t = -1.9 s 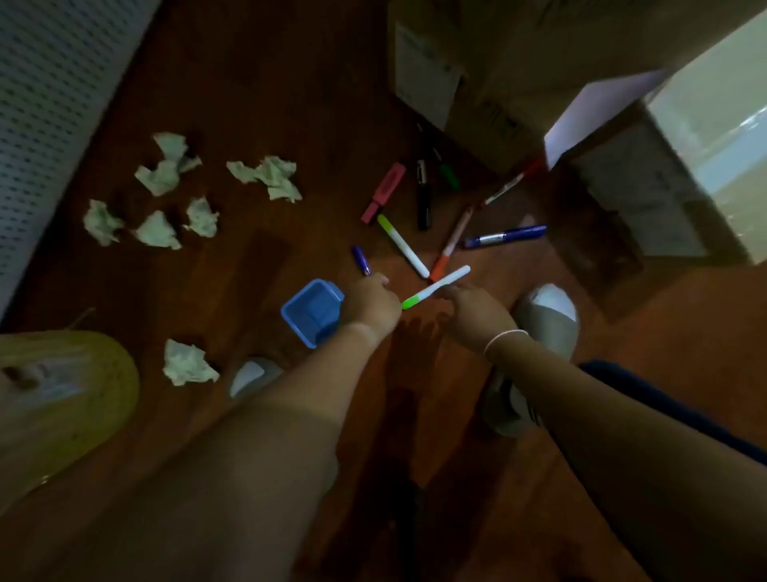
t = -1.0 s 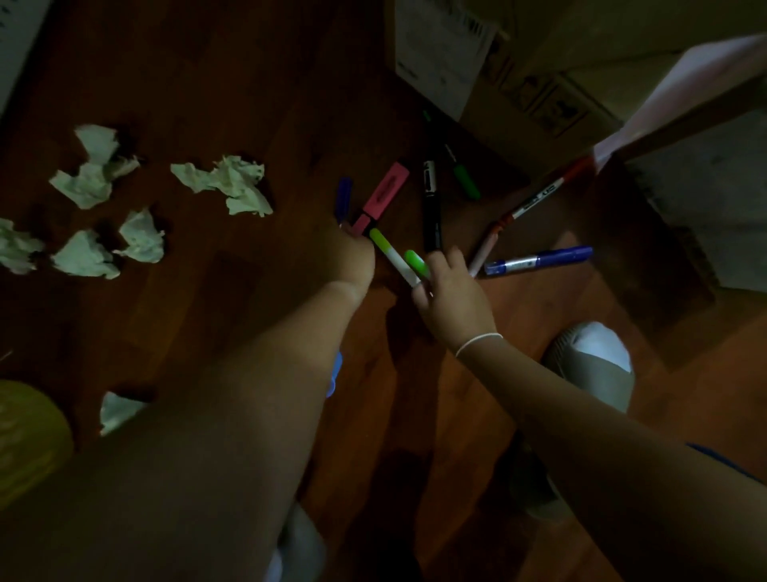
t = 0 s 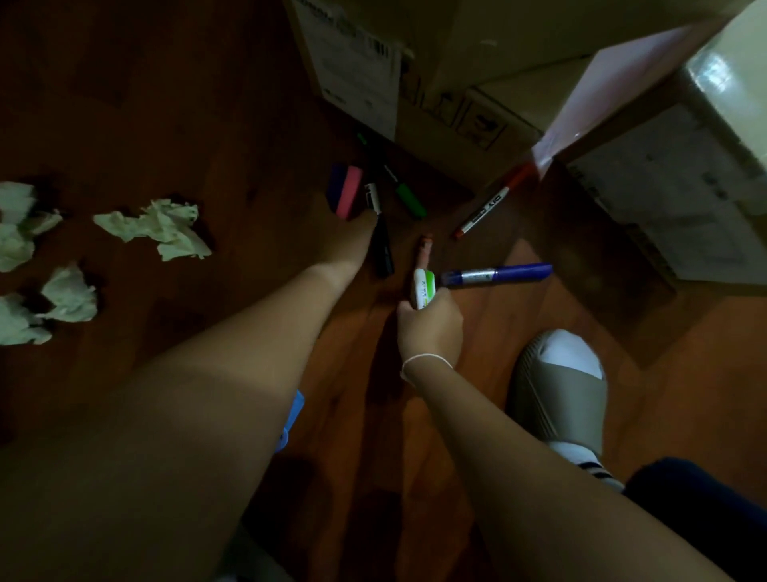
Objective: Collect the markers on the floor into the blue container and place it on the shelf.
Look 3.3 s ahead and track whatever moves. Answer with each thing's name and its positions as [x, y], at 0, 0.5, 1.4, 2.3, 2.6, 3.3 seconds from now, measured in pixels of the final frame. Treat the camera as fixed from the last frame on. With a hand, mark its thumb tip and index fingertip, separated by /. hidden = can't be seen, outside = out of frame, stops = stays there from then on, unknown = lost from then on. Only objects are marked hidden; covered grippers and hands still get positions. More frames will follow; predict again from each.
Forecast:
bunch of pink, black, green and blue markers: [350, 196] [376, 225] [416, 208] [350, 185] [277, 228] [164, 534]
bunch of white, orange, red and blue markers: [423, 282] [480, 278] [500, 241] [468, 239] [438, 333] [289, 536]
left hand: [373, 207]/[325, 189] [376, 252]/[354, 224] [398, 204]/[411, 166] [357, 209]/[360, 218] [291, 250]/[286, 237] [195, 526]/[178, 551]
right hand: [404, 297]/[424, 297] [485, 292]/[481, 277] [506, 242]/[504, 235] [480, 256]/[486, 236] [408, 324]/[414, 315] [254, 539]/[267, 527]

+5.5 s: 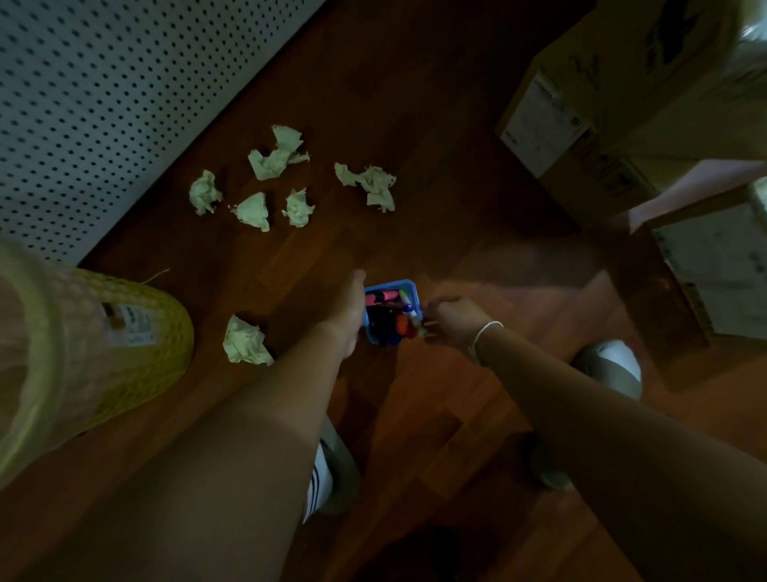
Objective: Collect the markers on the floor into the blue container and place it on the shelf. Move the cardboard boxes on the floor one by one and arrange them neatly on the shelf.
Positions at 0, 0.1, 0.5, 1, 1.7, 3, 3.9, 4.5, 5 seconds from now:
blue plastic container: [391, 314] [391, 302] [389, 98] hidden hidden hidden hidden hidden hidden
bunch of pink, black, green and blue markers: [380, 310] [380, 298] [351, 46] hidden hidden hidden hidden hidden hidden
bunch of white, orange, red and blue markers: [407, 323] [409, 311] [435, 93] hidden hidden hidden hidden hidden hidden
right hand: [426, 313]/[413, 315] [432, 303]/[418, 306] [463, 124]/[452, 92] unknown

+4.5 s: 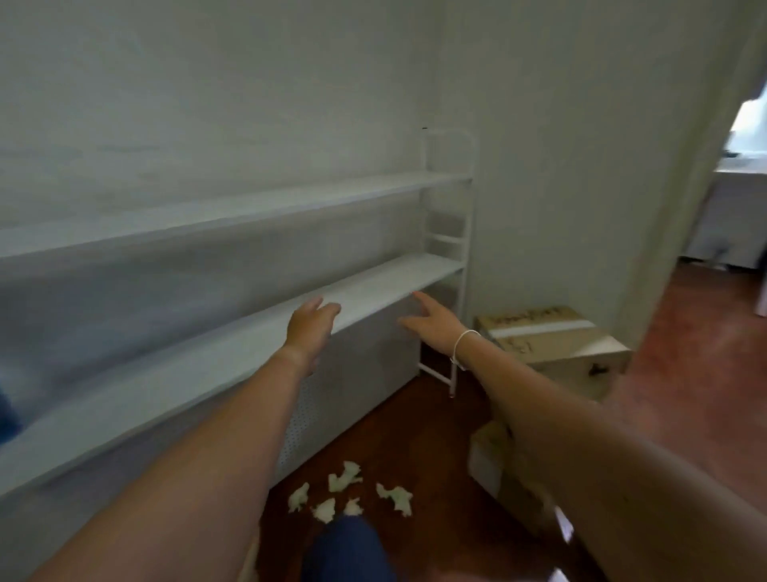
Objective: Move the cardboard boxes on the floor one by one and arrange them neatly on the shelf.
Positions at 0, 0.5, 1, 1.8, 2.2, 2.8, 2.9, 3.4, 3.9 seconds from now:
cardboard box with white tape and handwriting: [554, 350] [554, 350] [554, 350] [548, 341] [545, 346] [549, 357] [550, 356] [562, 284] [535, 205]
left hand: [337, 304]/[324, 296] [515, 339]/[493, 325] [508, 349]/[491, 341] [494, 318]/[479, 315] [496, 321]/[487, 313] [509, 333]/[496, 338] [511, 326]/[497, 331] [520, 251]/[518, 263] [459, 183]/[463, 194]
right hand: [398, 318]/[413, 290] [587, 376]/[604, 349] [556, 386]/[577, 374] [536, 348]/[570, 364] [536, 355]/[576, 367] [575, 366]/[594, 373] [580, 361]/[597, 370] [622, 290]/[616, 278] [608, 199]/[605, 171]

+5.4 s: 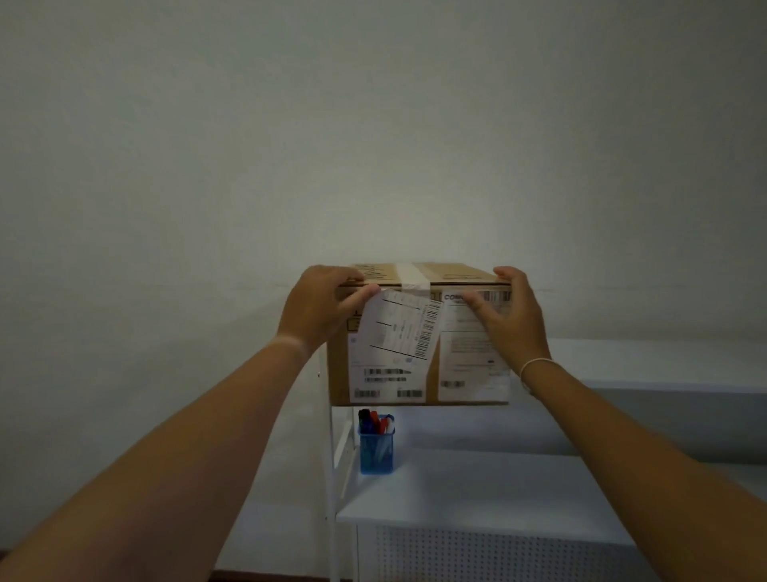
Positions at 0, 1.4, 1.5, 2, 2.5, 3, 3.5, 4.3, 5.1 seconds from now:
cardboard box with white tape and handwriting: [419, 336] [394, 320] stops
left hand: [374, 287]/[362, 278] outside outside unknown
right hand: [467, 290]/[492, 269] outside outside unknown

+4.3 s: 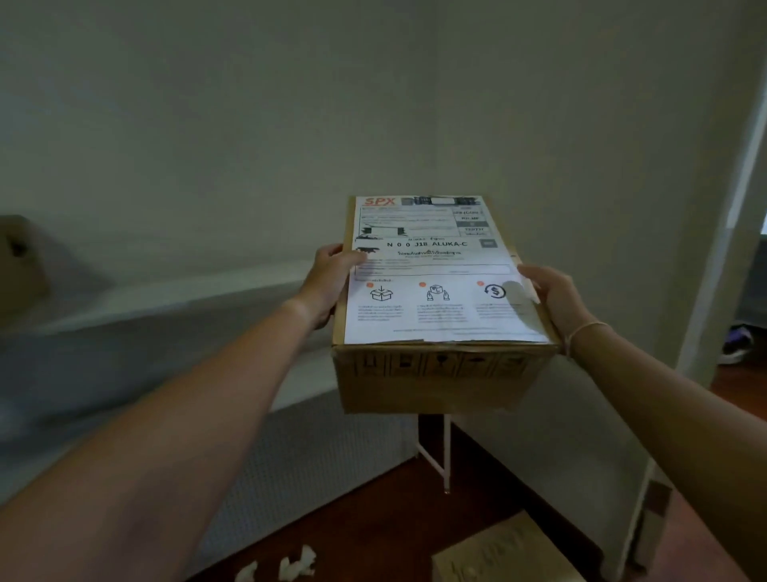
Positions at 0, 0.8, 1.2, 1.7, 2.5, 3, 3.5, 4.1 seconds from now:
cardboard box with large white SPX label: [437, 300] [133, 259] [109, 270] [45, 263] [29, 263] [7, 262] [29, 259] [29, 259]
left hand: [369, 259]/[361, 254] [47, 204]/[67, 211] [19, 207]/[24, 210] [75, 240]/[81, 202] [30, 247]/[33, 206] [58, 237]/[60, 200] [318, 257]/[323, 223] [675, 511]/[667, 450]
right hand: [517, 271]/[490, 282] [221, 212]/[211, 235] [206, 191]/[191, 195] [157, 163]/[143, 180] [67, 238]/[85, 209] [101, 230]/[124, 195] [341, 257]/[366, 221] outside

